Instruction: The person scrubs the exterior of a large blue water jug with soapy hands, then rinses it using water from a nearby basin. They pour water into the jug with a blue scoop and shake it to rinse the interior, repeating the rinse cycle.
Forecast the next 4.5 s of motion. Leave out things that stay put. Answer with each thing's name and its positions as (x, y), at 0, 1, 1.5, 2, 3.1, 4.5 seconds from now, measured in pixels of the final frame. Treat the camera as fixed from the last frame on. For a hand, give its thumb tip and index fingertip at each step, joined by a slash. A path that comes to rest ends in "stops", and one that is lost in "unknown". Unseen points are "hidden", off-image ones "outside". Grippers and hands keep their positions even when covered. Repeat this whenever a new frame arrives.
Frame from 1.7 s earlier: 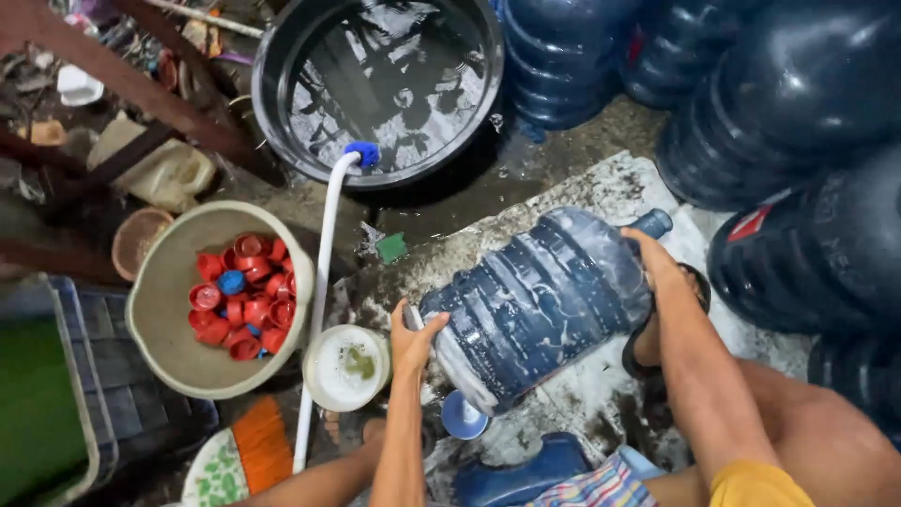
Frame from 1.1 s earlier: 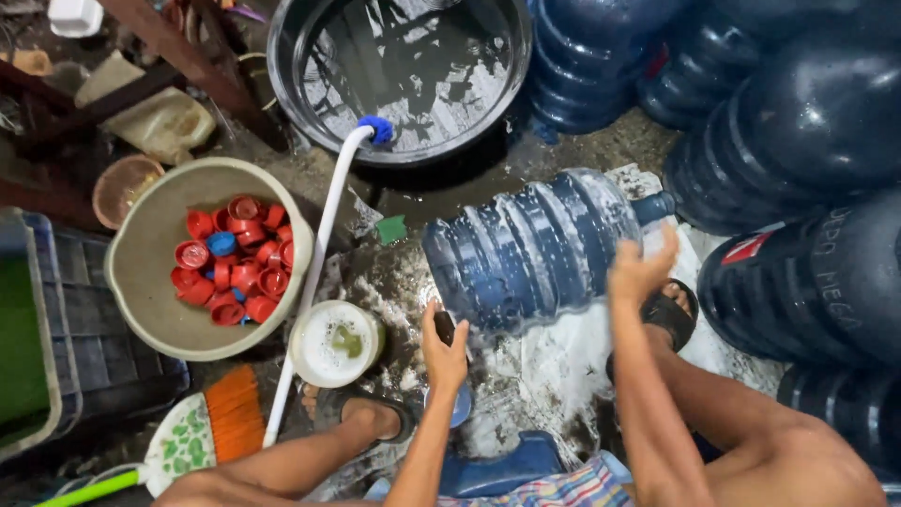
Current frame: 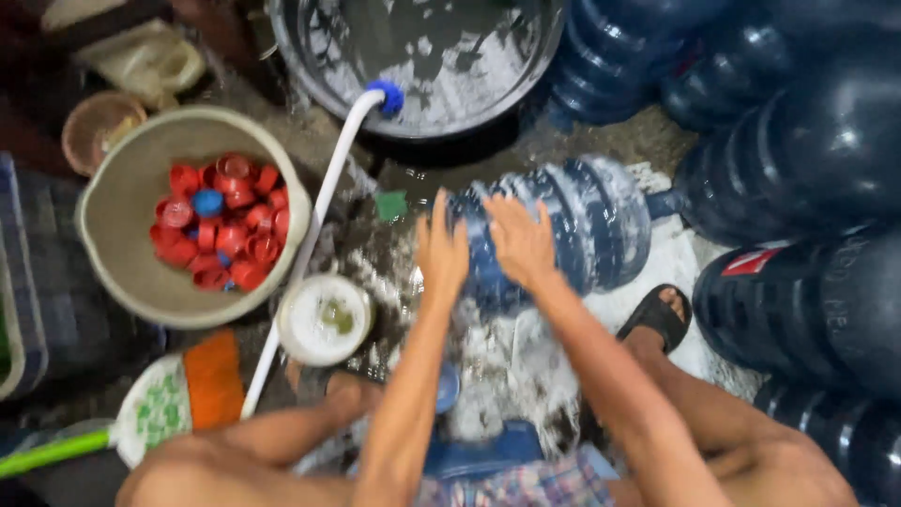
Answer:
large blue water jug with red Vit label: (546, 228) (547, 246) (543, 309) stops
left hand: (461, 222)/(441, 191) (468, 274)/(448, 244) (464, 338)/(428, 309) (467, 338)/(422, 299) (477, 345)/(457, 305) (446, 245)/(425, 225)
right hand: (493, 224)/(486, 202) (507, 230)/(501, 213) (509, 288)/(517, 261) (509, 283)/(506, 262) (515, 289)/(509, 271) (511, 297)/(509, 274)

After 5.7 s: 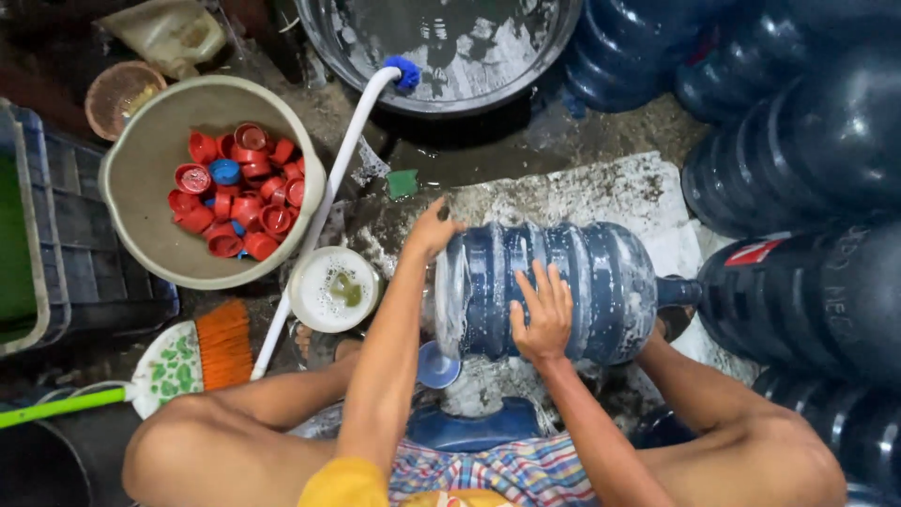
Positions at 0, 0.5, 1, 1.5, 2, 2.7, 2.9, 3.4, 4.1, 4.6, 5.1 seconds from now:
large blue water jug with red Vit label: (550, 292) (550, 299) (550, 298) (551, 300) (545, 296) (547, 290) (545, 284) (535, 266) (542, 286) (542, 272) (547, 298)
small scrub brush with white bristles: (443, 213) (457, 210) (463, 213) hidden hidden (431, 267) (426, 273) (433, 318) (432, 231) (443, 317) (447, 304)
left hand: (470, 225)/(447, 202) (476, 229)/(459, 204) (473, 224)/(463, 206) (496, 237)/(473, 222) (482, 306)/(445, 270) (472, 285)/(417, 242) (471, 285)/(411, 246) (457, 316)/(419, 282) (469, 233)/(429, 209) (467, 317)/(428, 283) (465, 281)/(428, 262)
right hand: (516, 300)/(516, 274) (513, 314)/(516, 283) (513, 318)/(514, 287) (513, 322)/(514, 292) (517, 316)/(512, 290) (666, 267)/(660, 286) (659, 264)/(645, 272) (598, 257)/(646, 230) (477, 298)/(499, 255) (498, 319)/(499, 274) (476, 310)/(493, 259)

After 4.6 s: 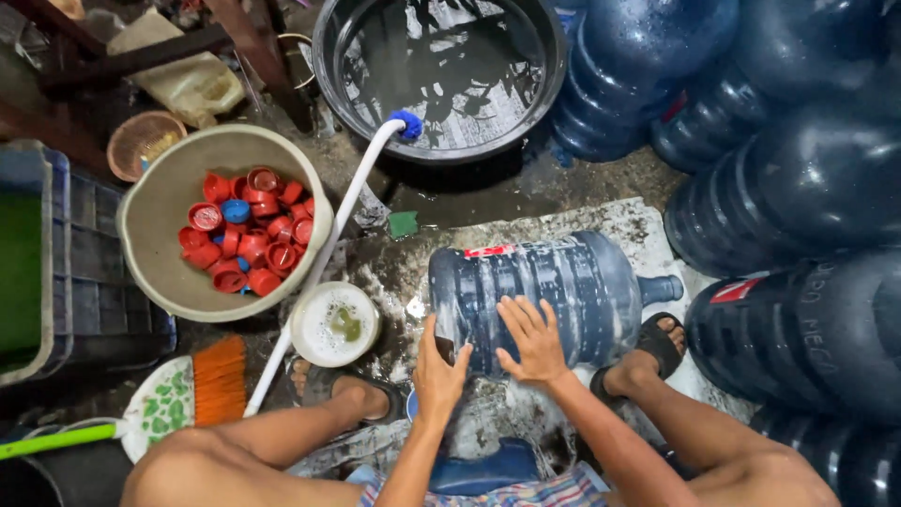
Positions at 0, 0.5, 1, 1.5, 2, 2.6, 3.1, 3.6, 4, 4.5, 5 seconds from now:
large blue water jug with red Vit label: (539, 304) (544, 329) (549, 329) (549, 335) (547, 340) (548, 342) (545, 345) (539, 344) (536, 347) (540, 340) (541, 313)
small scrub brush with white bristles: (445, 348) (449, 335) (454, 322) (449, 320) hidden hidden hidden hidden hidden hidden hidden
left hand: (469, 347)/(431, 314) (466, 313)/(431, 295) (468, 316)/(441, 288) (473, 321)/(438, 291) (493, 288)/(471, 252) (475, 274)/(450, 247) (486, 267)/(457, 240) (465, 343)/(426, 307) (464, 345)/(420, 313) (467, 350)/(425, 315) (457, 340)/(418, 316)
right hand: (498, 350)/(499, 306) (477, 342)/(492, 292) (473, 368)/(498, 292) (466, 377)/(497, 306) (477, 375)/(501, 308) (467, 367)/(500, 313) (468, 365)/(499, 314) (659, 322)/(677, 336) (658, 325)/(703, 387) (652, 316)/(663, 338) (650, 297)/(662, 313)

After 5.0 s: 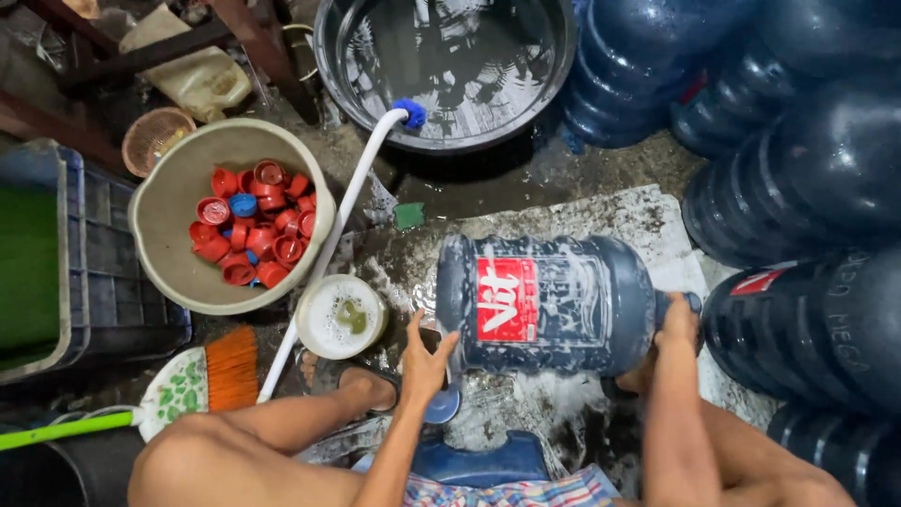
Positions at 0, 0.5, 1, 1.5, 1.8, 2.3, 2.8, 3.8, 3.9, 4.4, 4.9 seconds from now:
small scrub brush with white bristles: hidden hidden (447, 289) hidden hidden hidden hidden (399, 286) (412, 282) (476, 280) (519, 300)
left hand: (460, 333)/(421, 308) (451, 293)/(407, 281) (469, 285)/(429, 259) (458, 238)/(436, 226) (465, 244)/(440, 238) (479, 297)/(454, 274) (484, 301)/(456, 269) (418, 274)/(393, 280) (427, 273)/(408, 270) (482, 285)/(469, 269) (533, 324)/(523, 287)
right hand: (666, 289)/(678, 305) (499, 293)/(507, 263) (494, 303)/(504, 271) (495, 305)/(505, 273) (499, 313)/(508, 283) (498, 320)/(508, 289) (502, 309)/(506, 281) (690, 287)/(698, 283) (693, 291)/(698, 289) (670, 303)/(680, 302) (674, 308)/(685, 307)

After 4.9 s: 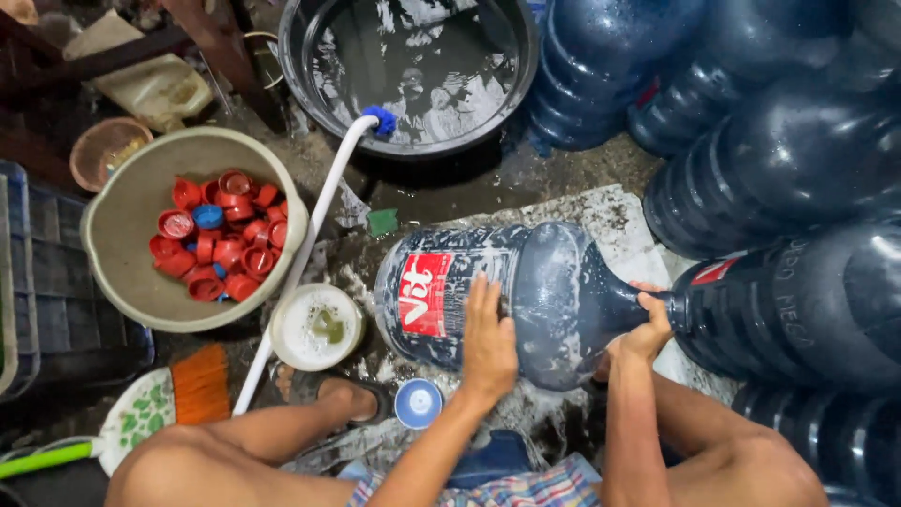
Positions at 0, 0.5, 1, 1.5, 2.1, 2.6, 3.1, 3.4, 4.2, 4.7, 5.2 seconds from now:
small scrub brush with white bristles: (496, 296) hidden hidden hidden hidden hidden hidden hidden (351, 156) (85, 126) hidden
left hand: (510, 317)/(499, 282) (447, 304)/(431, 273) (421, 248)/(424, 240) (475, 265)/(479, 236) (408, 275)/(397, 246) (437, 266)/(425, 243) (445, 276)/(435, 254) (413, 274)/(405, 246) (342, 133)/(333, 80) (42, 103)/outside (528, 229)/(537, 206)
right hand: (640, 296)/(649, 294) (641, 297)/(643, 291) (633, 291)/(644, 284) (632, 292)/(645, 285) (637, 291)/(646, 285) (630, 283)/(639, 282) (625, 278)/(631, 280) (632, 285)/(641, 290) (630, 287)/(633, 282) (640, 298)/(651, 297) (633, 297)/(643, 299)

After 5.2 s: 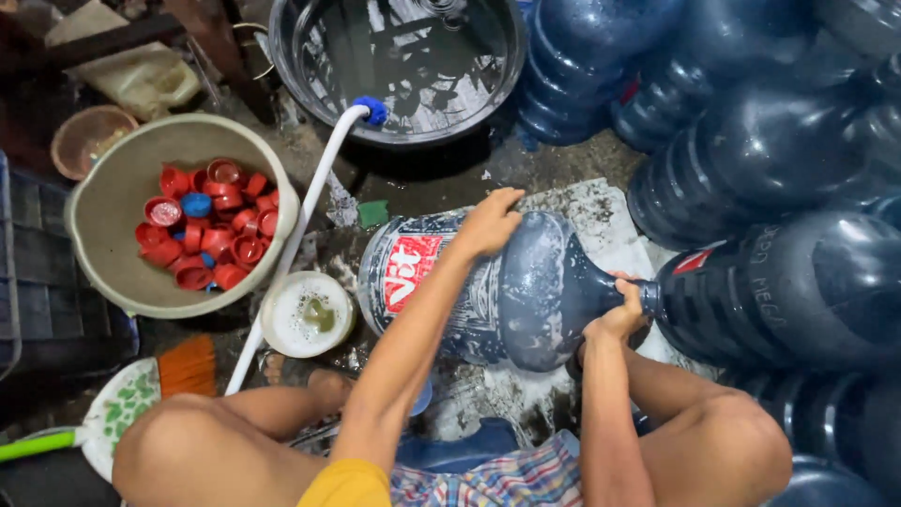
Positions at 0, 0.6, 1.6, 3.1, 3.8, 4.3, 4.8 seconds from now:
large blue water jug with red Vit label: (497, 289) (502, 281) (497, 279) (522, 255) (525, 255) (531, 254) (533, 248)
small scrub brush with white bristles: hidden hidden hidden (456, 225) (467, 310) (453, 289) (459, 280)
left hand: (516, 214)/(525, 193) (512, 267)/(502, 229) (540, 297)/(536, 250) (477, 230)/(440, 205) (469, 302)/(437, 274) (465, 286)/(430, 275) (461, 274)/(433, 245)
right hand: (616, 280)/(626, 281) (624, 284)/(624, 302) (619, 280)/(622, 294) (596, 231)/(613, 227) (521, 226)/(544, 207) (526, 232)/(536, 215) (528, 226)/(537, 210)

